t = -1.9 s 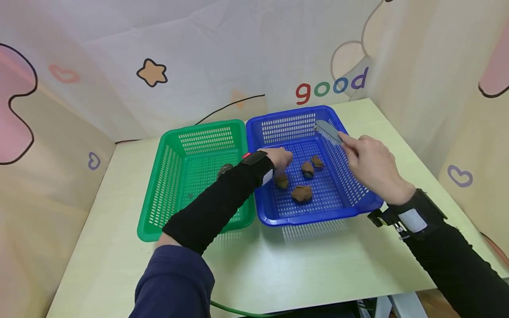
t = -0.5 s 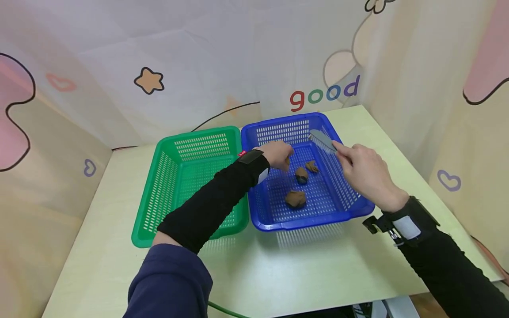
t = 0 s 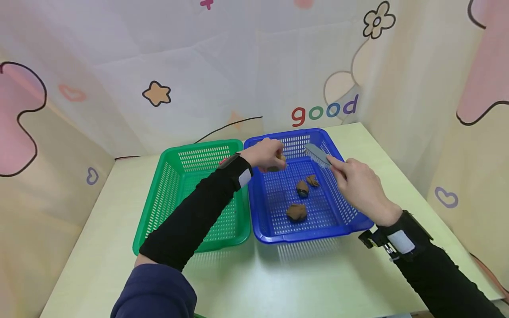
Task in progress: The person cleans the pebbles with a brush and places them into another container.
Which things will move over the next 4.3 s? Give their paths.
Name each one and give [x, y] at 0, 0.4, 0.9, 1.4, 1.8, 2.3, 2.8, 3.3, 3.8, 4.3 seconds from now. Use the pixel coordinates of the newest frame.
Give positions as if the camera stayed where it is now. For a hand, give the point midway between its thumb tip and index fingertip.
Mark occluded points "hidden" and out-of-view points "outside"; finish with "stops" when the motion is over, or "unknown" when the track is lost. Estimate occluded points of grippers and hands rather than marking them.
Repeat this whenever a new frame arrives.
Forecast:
grey-blue cleaning brush: [321, 156] [313, 156] [301, 158] [286, 161] [287, 159] [284, 156] [281, 160] [281, 161] stops
yellow-tan pebble: [278, 163] [274, 166] [273, 162] [268, 158] [269, 159] [270, 157] [267, 159] [265, 159] stops
left hand: [285, 164] [283, 161] [278, 155] [274, 152] [274, 154] [276, 153] [272, 153] stops
right hand: [328, 163] [320, 164] [308, 167] [294, 172] [294, 171] [292, 169] [291, 173] stops

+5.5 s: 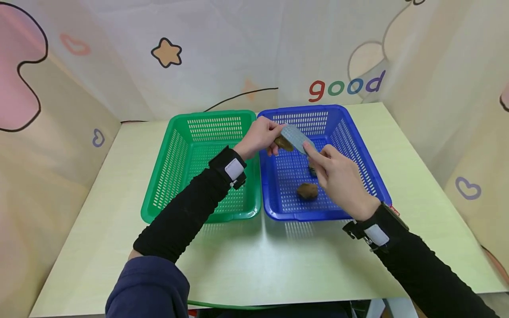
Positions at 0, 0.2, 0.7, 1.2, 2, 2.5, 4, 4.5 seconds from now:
grey-blue cleaning brush: [298, 140] [300, 145] [302, 150] [305, 145] [304, 145] [306, 147] [306, 145] [303, 141]
yellow-tan pebble: [282, 141] [279, 140] [277, 143] [253, 139] [216, 151] [212, 162] [218, 169] [218, 169]
left hand: [288, 135] [285, 135] [282, 136] [258, 131] [227, 142] [223, 154] [240, 140] [280, 141]

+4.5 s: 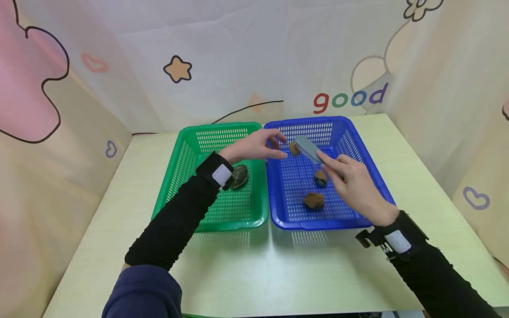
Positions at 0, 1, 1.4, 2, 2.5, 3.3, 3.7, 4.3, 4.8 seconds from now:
grey-blue cleaning brush: [310, 149] [317, 149] [338, 140] [349, 139] [353, 139] [360, 143] [355, 143] [339, 142] [317, 152]
reddish-brown pebble: [313, 201] [313, 201] [313, 201] [313, 201] [313, 201] [317, 200] [322, 166] [304, 152] [294, 147]
small brown clay scrap: [294, 148] [293, 154] [287, 150] [302, 166] stops
left hand: [287, 150] [300, 155] [298, 159] [302, 161] [323, 192] [325, 195] [326, 173] [309, 156] [303, 153]
right hand: [320, 162] [327, 157] [343, 152] [355, 152] [360, 152] [366, 156] [361, 156] [345, 156] [324, 164]

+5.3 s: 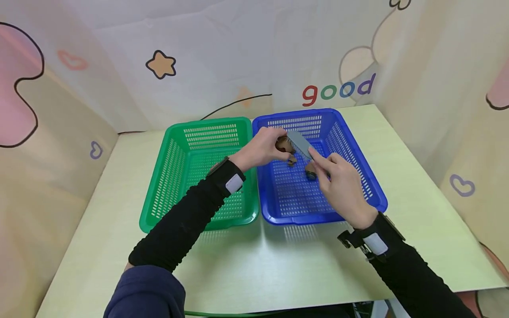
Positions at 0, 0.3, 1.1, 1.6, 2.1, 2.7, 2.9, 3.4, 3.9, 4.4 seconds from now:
grey-blue cleaning brush: [302, 146] [305, 148] [305, 151] [307, 149] [324, 142] [326, 141] [325, 141] [320, 140] [316, 140] [315, 141]
reddish-brown pebble: [283, 144] [282, 144] [279, 146] [281, 149] [278, 147] [273, 146] [270, 144] [262, 142] [255, 143] [246, 146]
large flat brown clay scrap: hidden [289, 144] [288, 148] [291, 148] [305, 137] [309, 136] [308, 136] [303, 137] [299, 138] [298, 139]
left hand: [291, 150] [290, 149] [288, 152] [289, 153] [283, 150] [278, 147] [275, 147] [267, 145] [261, 146] [253, 148]
right hand: [310, 158] [312, 160] [313, 163] [315, 162] [331, 157] [333, 155] [332, 154] [326, 150] [322, 149] [320, 151]

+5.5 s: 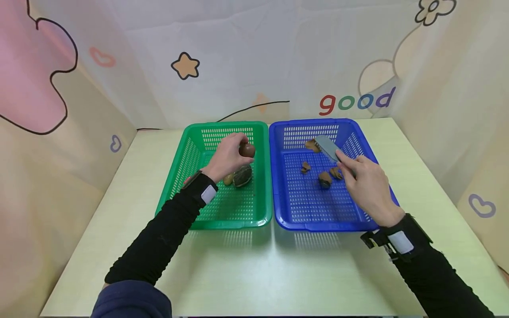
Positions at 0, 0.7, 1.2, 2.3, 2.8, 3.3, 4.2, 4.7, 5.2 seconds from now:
reddish-brown pebble: [247, 150] [240, 152] [235, 154] [225, 160] [222, 164] [219, 169] [216, 174] stops
left hand: [255, 153] [247, 156] [243, 157] [230, 164] [227, 167] [225, 167] [224, 173] stops

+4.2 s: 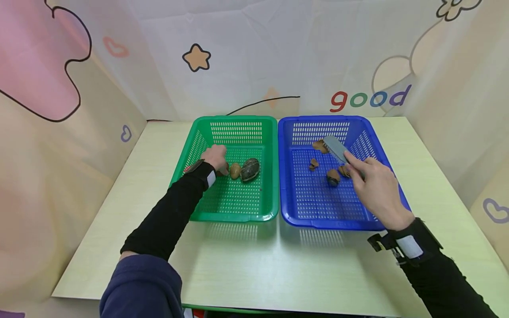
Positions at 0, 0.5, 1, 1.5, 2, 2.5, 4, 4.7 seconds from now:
grey-blue cleaning brush: [338, 150] [338, 150] [338, 150] [337, 152] [333, 148] [330, 148] [356, 149] [366, 147]
large flat brown clay scrap: [320, 146] [321, 147] [321, 147] [320, 148] [315, 144] [312, 144] [312, 168] [300, 196]
left hand: [232, 167] [232, 169] [232, 170] [230, 159] [263, 145] [301, 148] [312, 171] [323, 174]
right hand: [344, 160] [344, 160] [344, 161] [342, 161] [338, 159] [336, 160] [361, 159] [370, 158]

